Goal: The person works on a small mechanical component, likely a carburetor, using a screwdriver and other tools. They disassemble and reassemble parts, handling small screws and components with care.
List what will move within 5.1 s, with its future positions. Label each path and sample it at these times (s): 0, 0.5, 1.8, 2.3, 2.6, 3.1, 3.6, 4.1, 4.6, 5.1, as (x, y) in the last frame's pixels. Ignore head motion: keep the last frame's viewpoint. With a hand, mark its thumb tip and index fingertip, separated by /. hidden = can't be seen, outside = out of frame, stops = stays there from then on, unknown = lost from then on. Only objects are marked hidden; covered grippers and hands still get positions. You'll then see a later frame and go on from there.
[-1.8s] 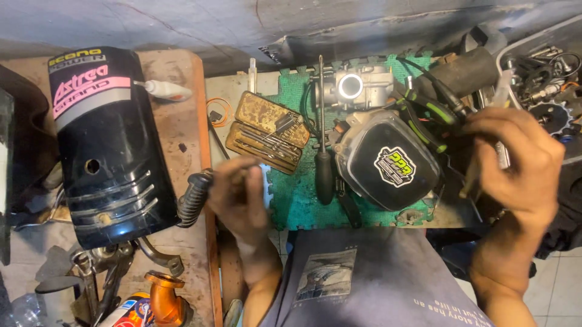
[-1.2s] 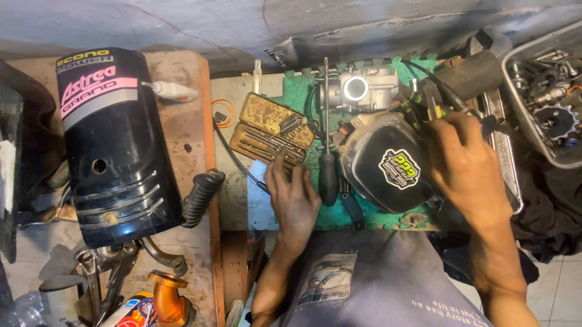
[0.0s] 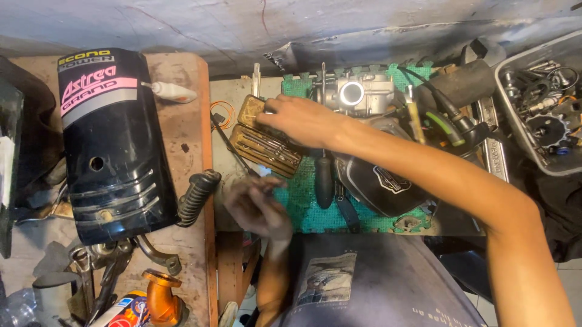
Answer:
black throttle cable: (242, 163) (252, 174) (221, 116) (241, 108) (252, 98) (252, 101) (248, 108) (247, 136) (242, 135) (315, 141)
brass cable adjuster: hidden hidden (400, 92) (409, 86) (405, 96) (404, 103) (392, 104) (389, 130) (388, 130) (390, 122)
left hand: (251, 188)/(249, 181) (296, 204)/(291, 199) (357, 109)/(353, 100) (367, 91)/(369, 80) (375, 96)/(355, 66) (376, 101)/(354, 74) (373, 113)/(374, 77) (371, 141)/(371, 105) (377, 144)/(367, 119) (352, 163)/(350, 100)
right hand: (288, 124)/(258, 118) (291, 136)/(293, 136) (420, 87)/(397, 84) (414, 92)/(442, 61) (405, 104)/(478, 49) (409, 112)/(480, 69) (395, 114)/(422, 98) (431, 116)/(438, 107) (461, 124)/(469, 108) (449, 120)/(455, 105)

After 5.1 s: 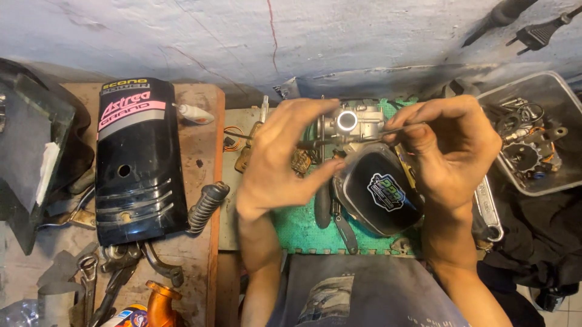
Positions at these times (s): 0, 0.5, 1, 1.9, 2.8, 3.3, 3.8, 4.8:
black throttle cable: (314, 143) (325, 133) (273, 139) (251, 189) (268, 142) (276, 129) (252, 153) (282, 140)
brass cable adjuster: (373, 132) (374, 127) (376, 121) hidden hidden hidden (479, 87) (438, 97)
left hand: (343, 161)/(340, 109) (326, 147)/(313, 99) (356, 133)/(356, 124) (257, 195)/(268, 192) (243, 109)/(263, 98) (261, 101)/(285, 113) (364, 158)/(347, 128) (340, 145)/(348, 135)
right hand: (413, 126)/(419, 118) (457, 105)/(458, 111) (398, 138)/(412, 78) (334, 159)/(337, 149) (297, 147)/(289, 143) (322, 122)/(328, 118) (455, 84)/(455, 104) (413, 108)/(431, 103)

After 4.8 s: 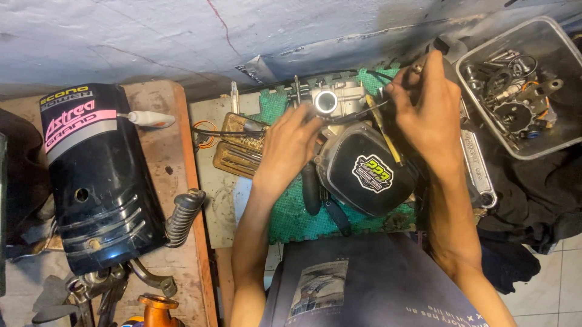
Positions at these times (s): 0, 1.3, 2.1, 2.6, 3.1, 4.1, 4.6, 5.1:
black throttle cable: (255, 134) (290, 172) (284, 225) stops
brass cable adjuster: (417, 68) hidden hidden hidden hidden hidden (456, 141) (447, 161)
black-lidded plastic container with sticker: (366, 170) (366, 170) (366, 170) (366, 170) (366, 170) (365, 171) (368, 201) (281, 147)
silver carburetor body: (333, 101) (333, 101) (333, 101) (333, 101) (311, 106) (331, 105) stops
left hand: (317, 132)/(324, 120) (245, 88)/(252, 79) (255, 151)/(256, 145) (238, 173)/(233, 160) (249, 172)/(249, 162) (357, 165)/(326, 138) (352, 225)/(328, 181) (247, 186)/(215, 155)
right hand: (391, 84)/(411, 76) (360, 108)/(381, 112) (358, 135)/(369, 120) (301, 145)/(295, 119) (318, 112)/(312, 92) (391, 147)/(405, 139) (431, 137)/(446, 146) (418, 154)/(440, 162)

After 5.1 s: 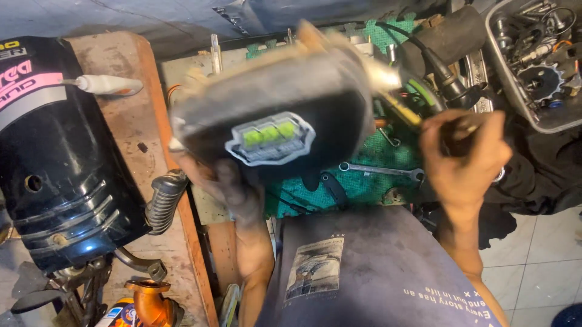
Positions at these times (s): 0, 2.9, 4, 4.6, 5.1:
brass cable adjuster: (466, 129) hidden (370, 18) (398, 32) (395, 32)
black-lidded plastic container with sticker: (273, 114) (546, 56) stops
silver carburetor body: (332, 59) (332, 59) (329, 44) (354, 53) (355, 49)
long black-handled screwdriver: (311, 180) (311, 180) (311, 180) (311, 180) (324, 129)
left hand: (232, 163)/(190, 123) (235, 92)/(222, 83) (224, 97)/(211, 79) (305, 89)/(304, 67) (344, 102)/(316, 55)
right hand: (432, 120)/(458, 131) (484, 170)/(518, 140) (343, 65)/(372, 20) (364, 73)/(388, 21) (369, 74)/(386, 23)

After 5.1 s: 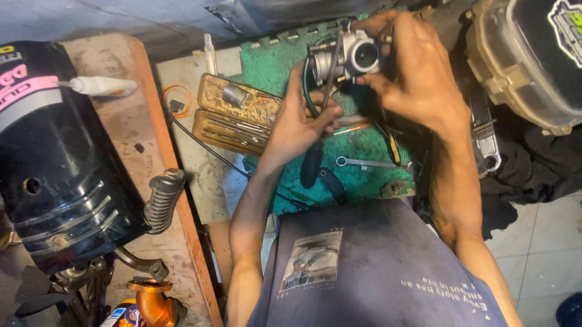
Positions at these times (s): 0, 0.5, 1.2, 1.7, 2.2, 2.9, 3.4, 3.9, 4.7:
brass cable adjuster: (386, 39) hidden hidden hidden hidden (507, 76) (438, 83) (427, 91) (414, 85)
silver carburetor body: (347, 57) (309, 72) (322, 88) stops
long black-handled screwdriver: (319, 136) (287, 144) (334, 275) stops
oval metal carburetor cap: (395, 189) hidden hidden hidden (385, 159) (380, 93) (383, 74) (387, 95) (394, 60)
left hand: (339, 108)/(311, 63) (273, 116)/(244, 90) (357, 161)/(355, 153) (387, 200)/(391, 198) (387, 182)/(389, 157) (374, 106)/(369, 55) (379, 109)/(369, 38) (353, 88)/(377, 79) (357, 95)/(365, 63)
right hand: (362, 80)/(376, 31) (318, 92)/(317, 45) (405, 115)/(414, 114) (418, 196)/(420, 188) (397, 162)/(429, 168) (415, 101)/(464, 81) (440, 101)/(492, 43) (442, 109)/(461, 85) (415, 99)/(449, 75)

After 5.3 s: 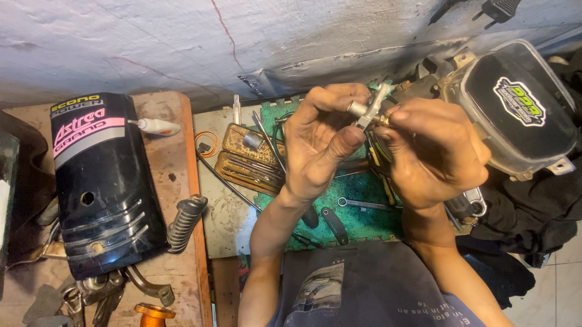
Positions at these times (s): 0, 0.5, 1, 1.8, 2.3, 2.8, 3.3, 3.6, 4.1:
brass cable adjuster: (383, 119) (385, 128) (398, 136) (382, 134) (395, 139) (391, 132) (390, 132) (390, 132) (393, 136)
oval metal carburetor cap: (371, 107) (365, 119) (378, 133) (363, 127) (378, 143) (370, 131) (393, 152) (368, 129) (372, 133)
left hand: (360, 135)/(353, 114) (368, 151)/(358, 99) (380, 171)/(368, 109) (367, 155)/(353, 99) (381, 180)/(369, 119) (376, 169)/(364, 111) (382, 172)/(382, 124) (376, 165)/(361, 102) (377, 166)/(360, 108)
right hand: (376, 120)/(402, 113) (393, 127)/(411, 121) (400, 139)/(407, 123) (380, 133)/(394, 122) (393, 142)/(395, 123) (395, 127)/(406, 117) (419, 125)/(407, 147) (393, 130)/(406, 114) (402, 139)/(430, 124)

